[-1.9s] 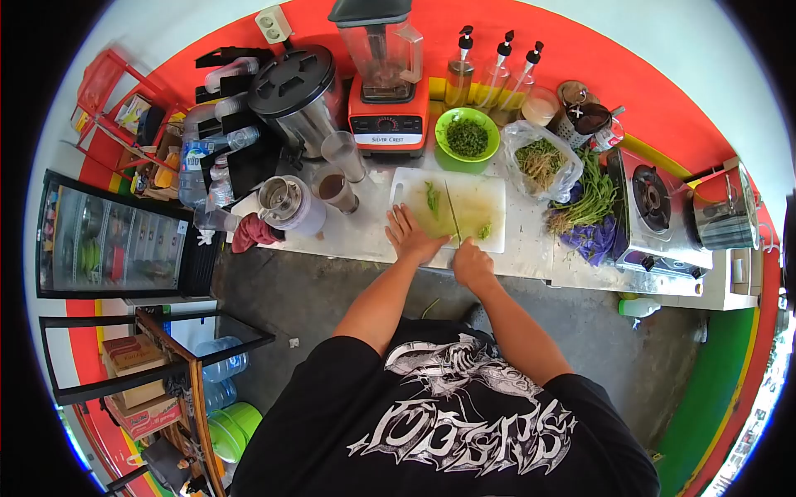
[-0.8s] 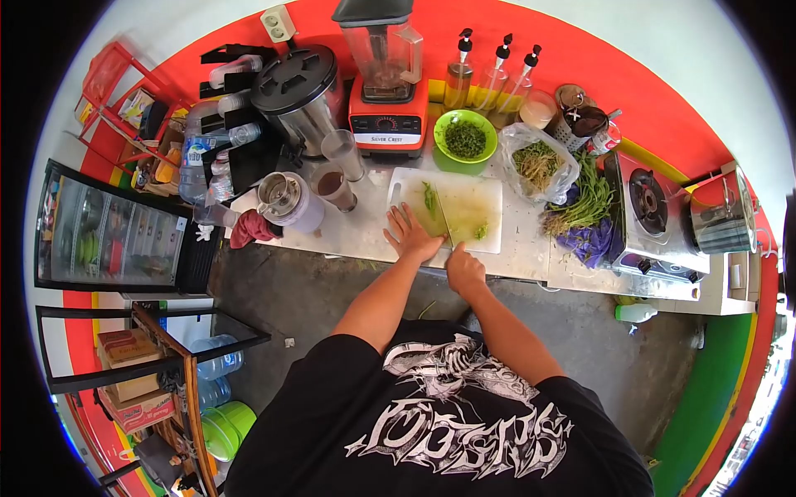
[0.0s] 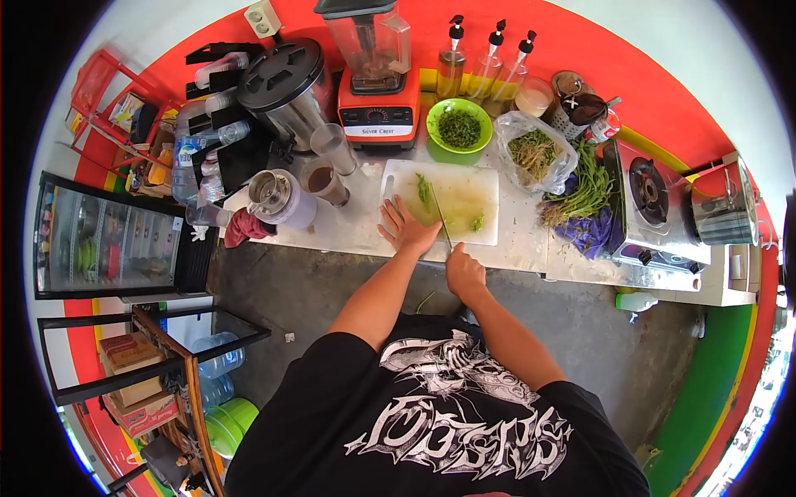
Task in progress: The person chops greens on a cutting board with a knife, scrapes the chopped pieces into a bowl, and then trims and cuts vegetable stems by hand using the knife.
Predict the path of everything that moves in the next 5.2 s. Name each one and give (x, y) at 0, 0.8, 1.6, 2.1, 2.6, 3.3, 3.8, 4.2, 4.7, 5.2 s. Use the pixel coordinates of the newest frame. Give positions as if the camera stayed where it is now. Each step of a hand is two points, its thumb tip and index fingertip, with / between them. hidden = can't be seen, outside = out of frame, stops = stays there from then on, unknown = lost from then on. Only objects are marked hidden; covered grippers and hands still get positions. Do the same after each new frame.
kitchen knife: (444, 224) (443, 217) (484, 209) (463, 209) (462, 220) stops
leafy green sprig: (423, 190) (423, 190) (424, 192) (411, 201) (438, 220) (430, 220) stops
left hand: (441, 217)/(393, 193) (433, 229)/(398, 197) (423, 189)/(423, 176) (413, 201)/(407, 198) (446, 221)/(440, 214) (426, 220)/(423, 213) (420, 222)/(420, 214) (433, 225)/(437, 213) (441, 248)/(447, 222) (439, 249)/(444, 220)
right hand: (455, 258)/(462, 251) (442, 244)/(455, 244) (482, 234)/(491, 235) (466, 234)/(475, 232) (463, 242)/(473, 247) (460, 250)/(469, 251) (466, 247)/(475, 249) (464, 250)/(472, 254) stops

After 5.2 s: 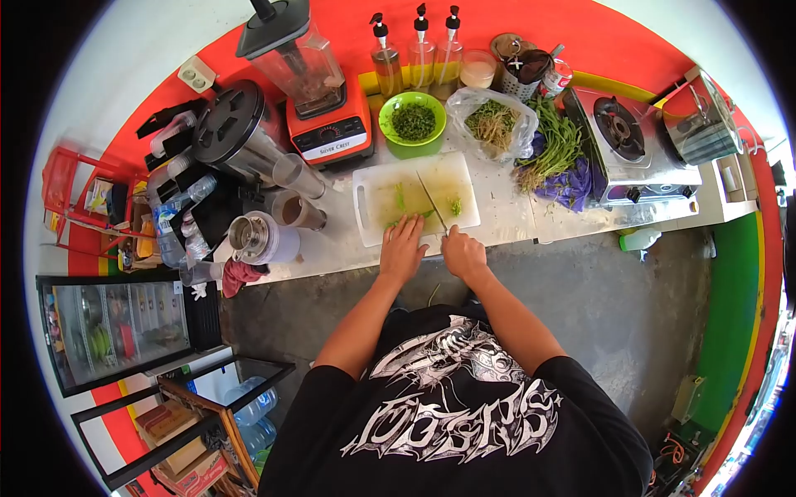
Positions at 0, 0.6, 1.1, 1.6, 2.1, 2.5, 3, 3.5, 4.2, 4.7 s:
kitchen knife: (437, 211) (429, 200) (426, 200) (428, 207) (428, 211) (426, 211) (424, 206) stops
right hand: (443, 237)/(454, 236) (437, 224)/(448, 222) (433, 226)/(446, 222) (435, 234)/(448, 230) (438, 245)/(448, 232) (434, 237)/(445, 232) (431, 235)/(443, 228) stops

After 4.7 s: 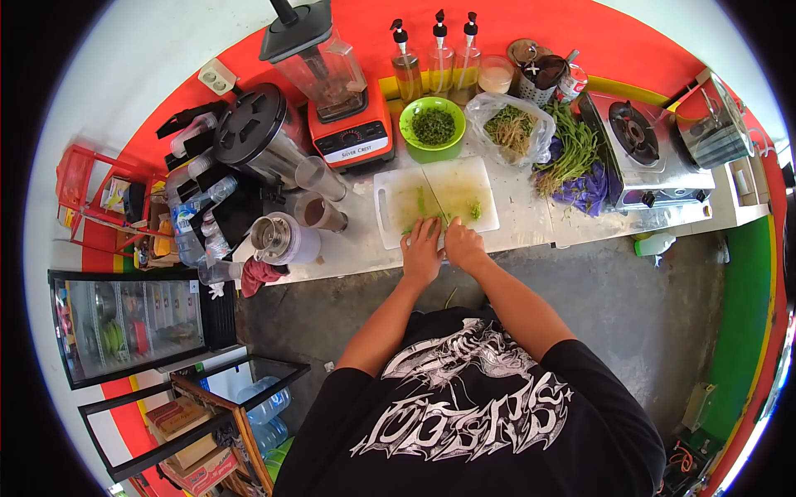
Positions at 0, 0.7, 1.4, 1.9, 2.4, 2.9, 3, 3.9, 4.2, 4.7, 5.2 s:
kitchen knife: (440, 207) (469, 205) (461, 220) (458, 217) (454, 214) (450, 210) (451, 211) (446, 210) (446, 210) (450, 215) (466, 213)
right hand: (446, 238)/(458, 230) (473, 236)/(485, 234) (473, 249)/(484, 245) (470, 244)/(481, 239) (462, 245)/(476, 239) (460, 238)/(472, 234) (461, 235)/(472, 229) (458, 240)/(467, 231) (454, 238)/(465, 234) (463, 241)/(473, 236) (479, 241)/(488, 236)

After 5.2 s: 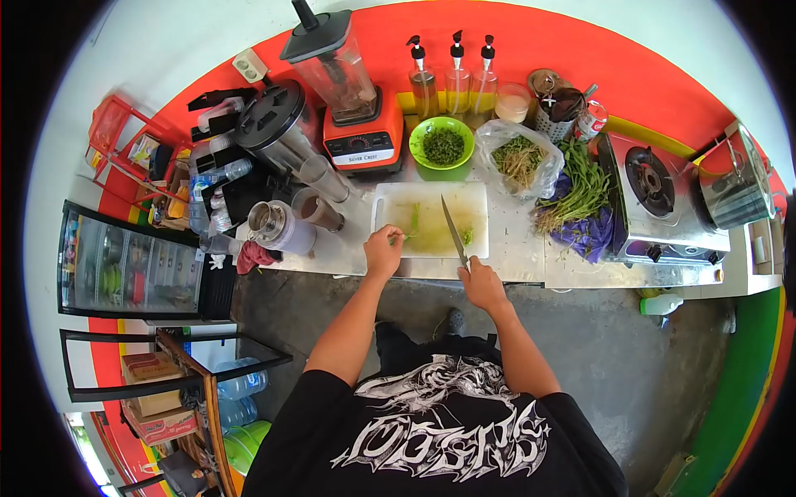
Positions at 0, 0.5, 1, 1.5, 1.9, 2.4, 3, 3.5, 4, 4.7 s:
kitchen knife: (455, 236) (449, 237) (454, 218) (444, 207) (446, 213) (451, 212) (444, 211) (427, 219) (431, 224) (444, 231)
leafy green sprig: (399, 237) (426, 231) (430, 244) (432, 248) (439, 253) (427, 251) (412, 243) (410, 244) (414, 243) (422, 245)
left hand: (403, 234)/(401, 232) (421, 231)/(420, 229) (427, 238)/(428, 238) (429, 245)/(430, 237) (440, 252)/(442, 249) (414, 244)/(416, 246) (398, 237)/(397, 239) (395, 238)/(394, 239) (398, 239)/(396, 239) (423, 253)/(428, 244)
right hand: (463, 266)/(474, 263) (456, 269)/(466, 264) (451, 248)/(457, 252) (439, 243)/(443, 247) (443, 247)/(447, 249) (444, 243)/(449, 246) (443, 237)/(449, 240) (428, 241)/(437, 237) (442, 246)/(449, 245) (447, 258)/(460, 262)

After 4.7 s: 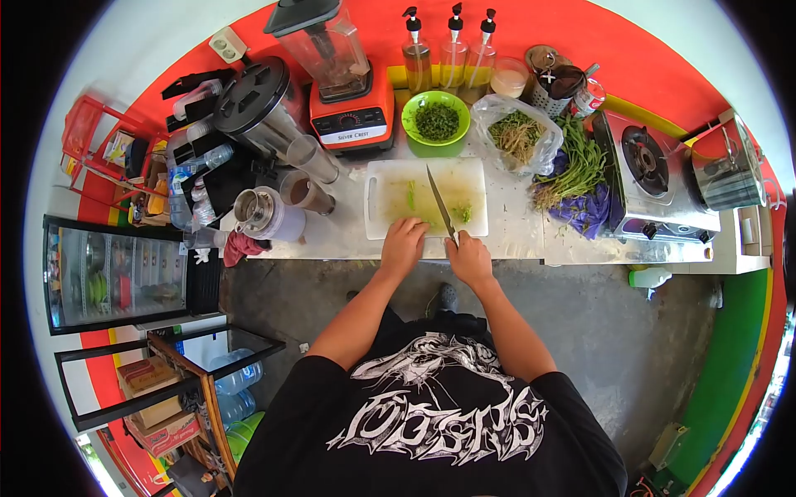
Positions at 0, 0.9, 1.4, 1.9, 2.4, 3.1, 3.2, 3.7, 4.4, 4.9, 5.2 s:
kitchen knife: (443, 210) (439, 214) (436, 211) (435, 210) (433, 215) (432, 218) (432, 218) (430, 211) (427, 213) stops
left hand: (422, 233)/(427, 224) (423, 238)/(431, 222) (419, 237)/(431, 225) (417, 237)/(428, 228) (417, 237)/(427, 228) (405, 236)/(415, 225) (402, 233)/(413, 222) (415, 219)/(420, 213) (409, 230)/(418, 223) (405, 236)/(415, 223) (404, 236)/(413, 222)
right hand: (447, 238)/(460, 241) (442, 244)/(454, 241) (439, 242)/(452, 236) (442, 243)/(451, 233) (437, 248)/(448, 237) (433, 248)/(445, 241) (432, 248)/(444, 242) (429, 241)/(440, 235) (428, 247)/(437, 240) (426, 241)/(436, 236) (423, 248)/(433, 241)

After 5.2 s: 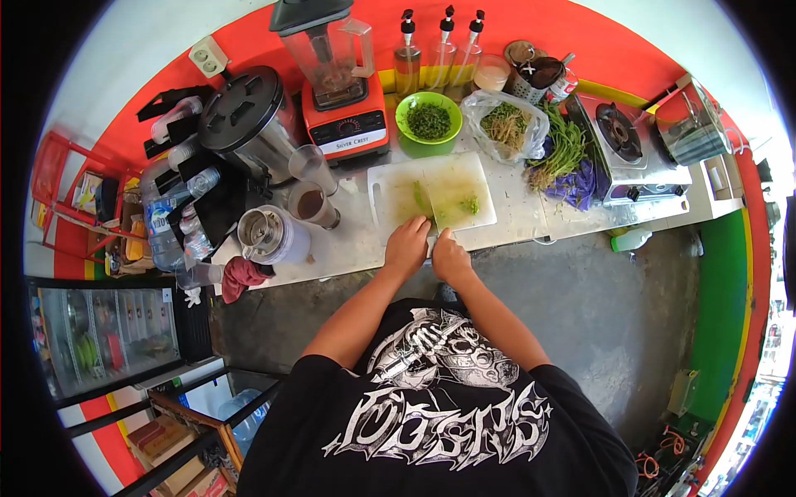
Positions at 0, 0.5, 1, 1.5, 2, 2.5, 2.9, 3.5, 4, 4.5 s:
kitchen knife: (434, 215) (431, 206) (430, 213) (428, 210) (458, 200) (463, 203) (438, 208) stops
right hand: (439, 245)/(447, 237) (437, 238)/(445, 231) (434, 245)/(442, 235) (432, 242)/(441, 238) (458, 229)/(468, 225) (462, 234)/(473, 229) (445, 237)/(455, 230) (444, 241)/(451, 236) (442, 236)/(450, 232) (439, 236)/(450, 232)

